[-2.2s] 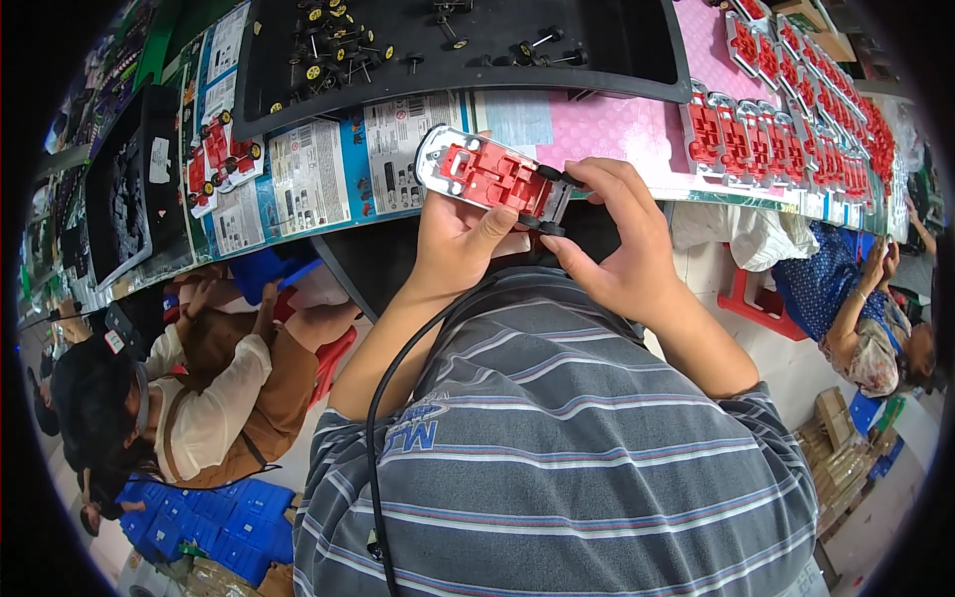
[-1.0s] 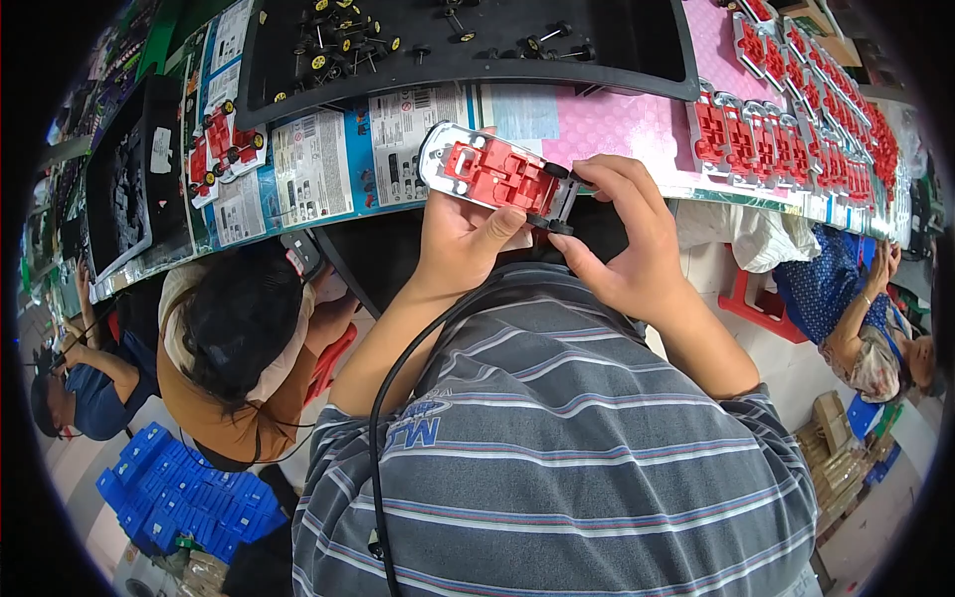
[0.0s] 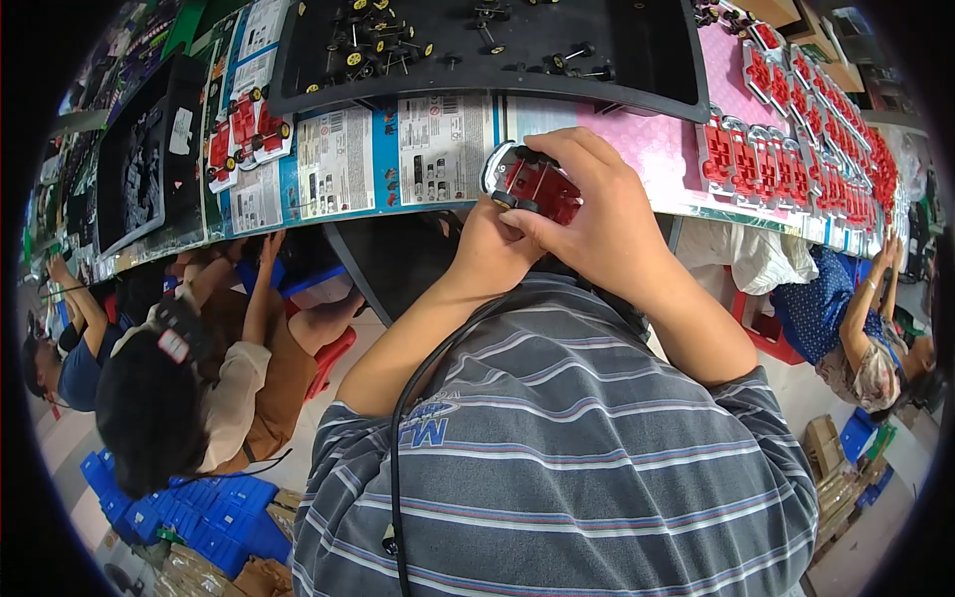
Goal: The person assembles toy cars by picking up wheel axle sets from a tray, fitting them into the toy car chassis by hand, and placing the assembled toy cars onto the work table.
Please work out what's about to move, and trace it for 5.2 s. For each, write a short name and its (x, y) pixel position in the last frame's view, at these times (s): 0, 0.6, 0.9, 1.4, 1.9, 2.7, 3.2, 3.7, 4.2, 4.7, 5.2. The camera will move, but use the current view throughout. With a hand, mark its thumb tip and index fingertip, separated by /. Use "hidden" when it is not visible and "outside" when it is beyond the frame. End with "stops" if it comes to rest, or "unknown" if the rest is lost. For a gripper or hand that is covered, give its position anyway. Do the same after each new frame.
red and white toy car chassis: (537, 187) (535, 185) (527, 190) (532, 189) (527, 192) (525, 191) (533, 190) (540, 172) (526, 189) (501, 192) (312, 200)
wheel axle set: hidden (577, 210) (567, 210) (588, 205) (565, 213) (560, 209) (570, 210) (559, 212) (547, 215) (535, 219) (330, 218)
wheel axle set: (515, 176) (497, 164) (491, 169) (495, 170) (491, 173) (730, 61) hidden hidden hidden hidden hidden
wheel axle set: (573, 55) (573, 55) (573, 55) (573, 55) (573, 55) (573, 55) (550, 101) (521, 161) (498, 183) (468, 163) (287, 179)
left hand: (564, 225)/(552, 178) (549, 211)/(534, 160) (543, 210)/(529, 160) (550, 214)/(535, 166) (540, 211)/(529, 170) (538, 213)/(522, 163) (548, 211)/(531, 163) (563, 217)/(552, 180) (549, 224)/(537, 187) (500, 200)/(500, 169) (293, 196)/(305, 190)
right hand: (525, 211)/(537, 145) (556, 248)/(583, 171) (551, 254)/(584, 171) (576, 235)/(598, 169) (558, 248)/(577, 183) (700, 63)/(728, 56) (562, 64)/(587, 43) (521, 186)/(536, 127) (512, 228)/(513, 158) (610, 195)/(623, 164) (706, 200)/(722, 178)

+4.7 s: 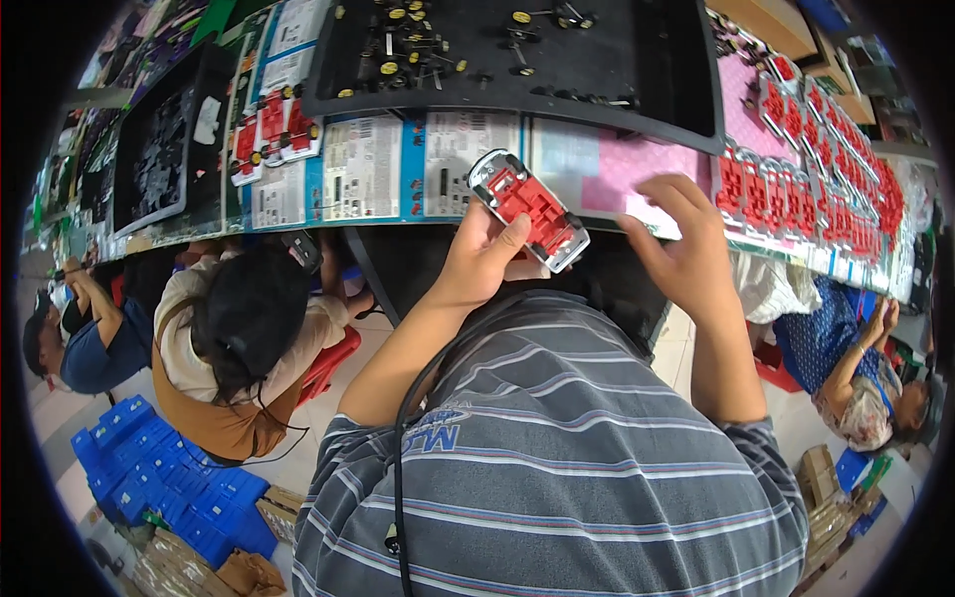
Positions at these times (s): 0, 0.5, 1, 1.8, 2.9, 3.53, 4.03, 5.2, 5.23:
red and white toy car chassis: (528, 210) (340, 200) (319, 205) stops
red and white toy car chassis: (727, 184) (727, 184) (728, 185) (566, 229) (569, 209) (566, 211) (557, 210) (568, 216) (568, 216)
wheel axle set: (558, 239) (354, 220) (341, 221) (319, 224) stops
wheel axle set: (498, 179) (317, 177) (315, 175) (319, 165) stops
wheel axle set: hidden hidden hidden hidden (618, 229) (598, 235) (589, 229) hidden hidden
wheel axle set: hidden hidden hidden hidden (626, 102) (626, 102) hidden (552, 210) (552, 210)
left hand: (526, 218)/(527, 188) (321, 194)/(333, 189) (312, 189)/(298, 195) (549, 193)/(581, 203) (585, 227)/(563, 170) (578, 226)/(560, 170) (563, 224)/(551, 171) (589, 263)/(590, 227) (589, 264)/(590, 226)
right hand: (630, 222)/(645, 193) (720, 231)/(736, 210) (727, 221)/(730, 216) (756, 110)/(758, 105) (612, 261)/(637, 226) (606, 268)/(628, 220) (636, 90)/(638, 75) (552, 246)/(571, 182) (552, 244)/(571, 182)

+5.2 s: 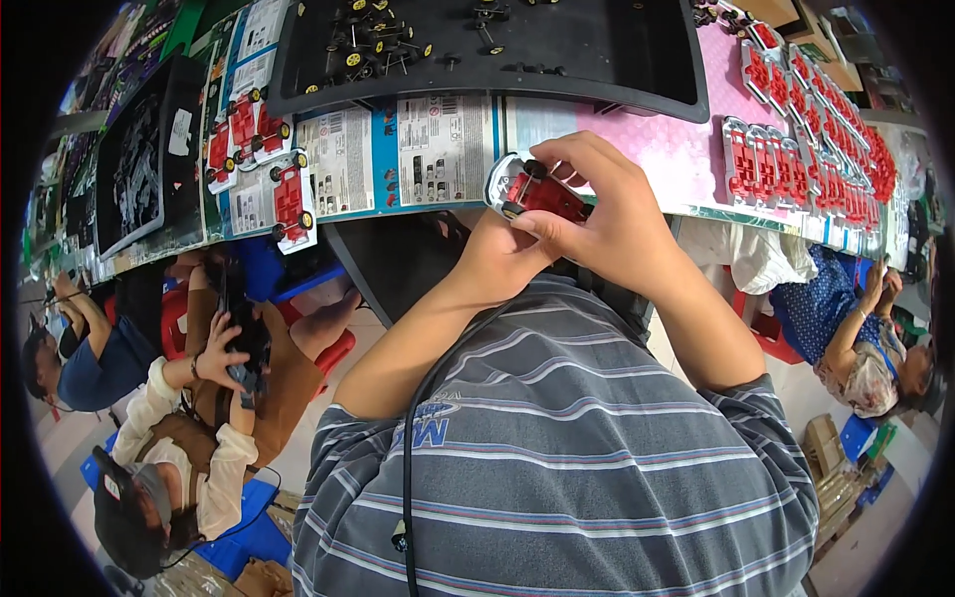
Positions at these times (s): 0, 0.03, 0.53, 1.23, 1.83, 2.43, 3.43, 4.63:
red and white toy car chassis: (540, 194) (540, 194) (538, 211) (516, 202) (504, 203) (371, 175) (264, 45) (264, 37)
red and white toy car chassis: (739, 160) (739, 160) (739, 160) (739, 160) (739, 160) (739, 160) (739, 160) (495, 189)
wheel axle set: hidden hidden hidden (559, 226) (546, 226) (413, 197) hidden (258, 54)
wheel axle set: (524, 190) (524, 190) (511, 184) (477, 179) (462, 178) (329, 156) (262, 25) (277, 13)
left hand: (569, 242)/(567, 204) (569, 243)/(567, 204) (565, 235)/(557, 184) (533, 224)/(515, 155) (514, 222)/(503, 153) (354, 182)/(354, 154) (261, 35)/(252, 47) (440, 178)/(491, 152)
right hand: (527, 227)/(541, 159) (527, 225)/(541, 159) (577, 212)/(592, 149) (571, 266)/(578, 193) (581, 241)/(594, 198) (598, 174)/(602, 160) (731, 210)/(742, 188) (587, 46)/(583, 30)

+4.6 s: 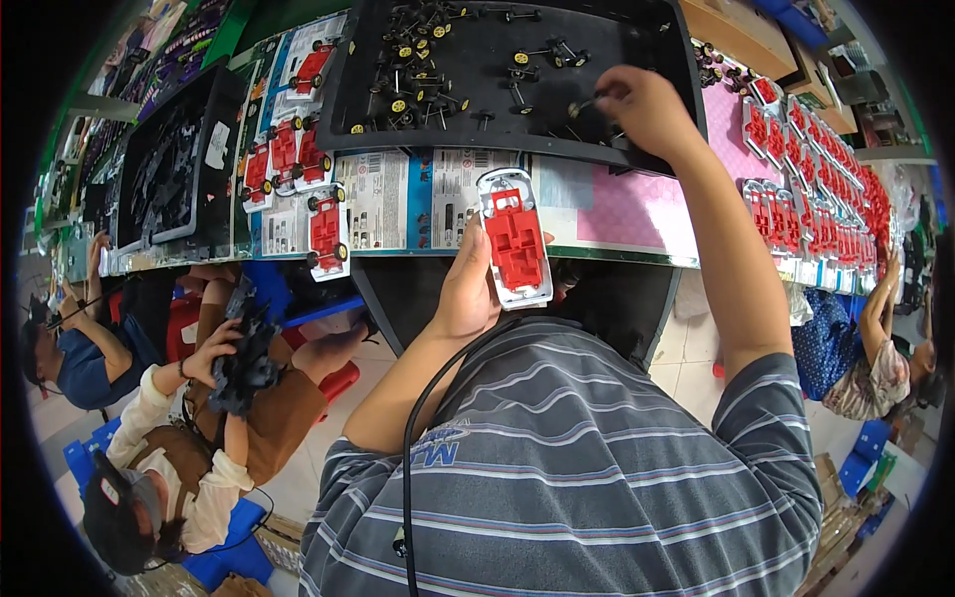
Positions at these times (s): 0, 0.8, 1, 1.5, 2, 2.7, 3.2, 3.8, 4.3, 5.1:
red and white toy car chassis: (515, 239) (532, 230) (526, 231) (534, 235) (555, 235) (540, 248) (542, 233) (539, 240) (547, 244) (535, 241)
wheel axle set: (592, 101) (584, 255) (570, 258) (590, 239) (545, 225) (527, 217) (521, 200) (513, 217) (522, 219) (505, 216)
wheel axle set: hidden hidden hidden hidden hidden (709, 70) (735, 160) (578, 260) (587, 266) (572, 261)
left hand: (475, 228)/(519, 206) (552, 254)/(535, 203) (545, 257)/(524, 202) (557, 258)/(535, 201) (576, 278)/(568, 246) (557, 263)/(541, 214) (552, 243)/(543, 199) (557, 260)/(543, 219) (562, 261)/(553, 222) (545, 260)/(538, 220)
right hand: (606, 110)/(603, 95) (569, 287)/(594, 231) (562, 288)/(583, 230) (578, 271)/(599, 212) (550, 256)/(569, 196) (709, 70)/(717, 74) (723, 179)/(728, 172) (564, 291)/(589, 242) (566, 298)/(594, 240) (592, 295)/(616, 269)

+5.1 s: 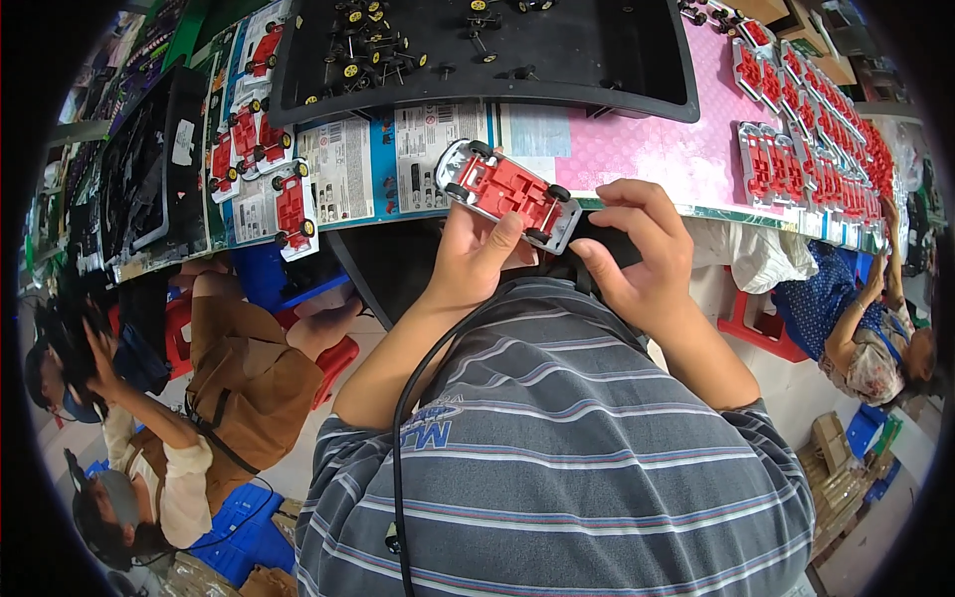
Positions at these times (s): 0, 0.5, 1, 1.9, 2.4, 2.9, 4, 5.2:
red and white toy car chassis: (507, 196) (490, 198) (212, 123) (234, 78) stops
red and white toy car chassis: (755, 163) (755, 163) (755, 163) (755, 166) (702, 116) (513, 175) (514, 173) (505, 179)
wheel axle set: (469, 170) (452, 177) (180, 123) (218, 76) (237, 57) stops
wheel axle set: (548, 213) (529, 219) (232, 126) (227, 105) (225, 95) stops
left hand: (518, 215)/(510, 173) (498, 219)/(489, 177) (205, 118)/(219, 108) (218, 87)/(207, 89) (549, 206)/(568, 152) (516, 186)/(521, 173) (521, 193)/(521, 173) (512, 188)/(519, 162)
right hand: (574, 251)/(599, 220) (535, 253)/(548, 197) (646, 176)/(656, 159) (743, 206)/(746, 201) (709, 230)/(718, 230) (724, 29)/(739, 4) (724, 22)/(722, 14) (537, 236)/(555, 174)

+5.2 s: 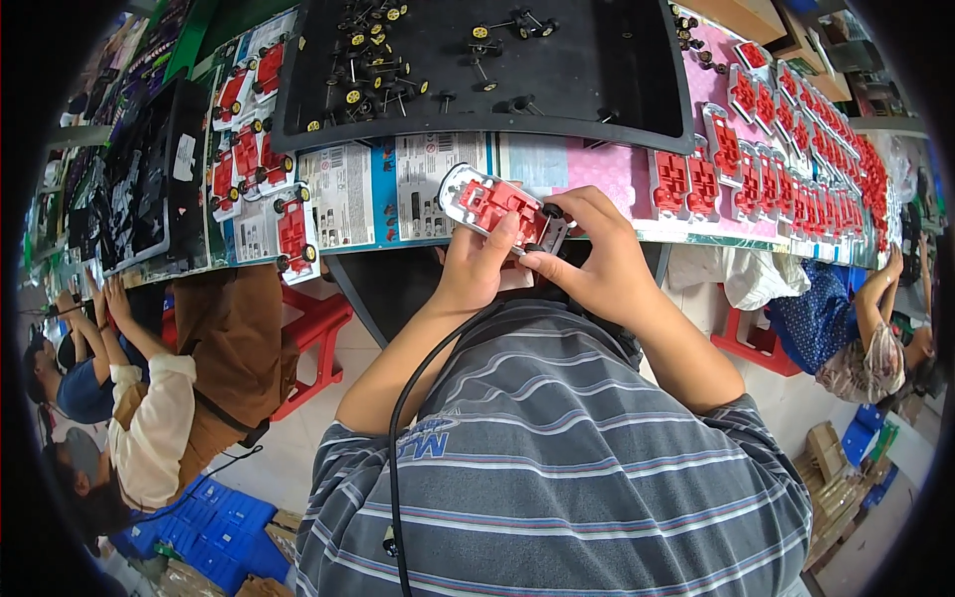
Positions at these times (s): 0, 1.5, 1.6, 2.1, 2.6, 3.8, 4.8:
left hand: (509, 217)/(516, 189) (515, 215)/(529, 203) (507, 211)/(523, 201) (501, 219)/(524, 208) (496, 219)/(520, 209) (493, 223)/(515, 205) (485, 217)/(511, 205)
right hand: (533, 264)/(551, 203) (545, 259)/(565, 192) (548, 257)/(571, 189) (541, 262)/(545, 243) (542, 261)/(547, 246) (539, 279)/(552, 214) (555, 34)/(547, 12)

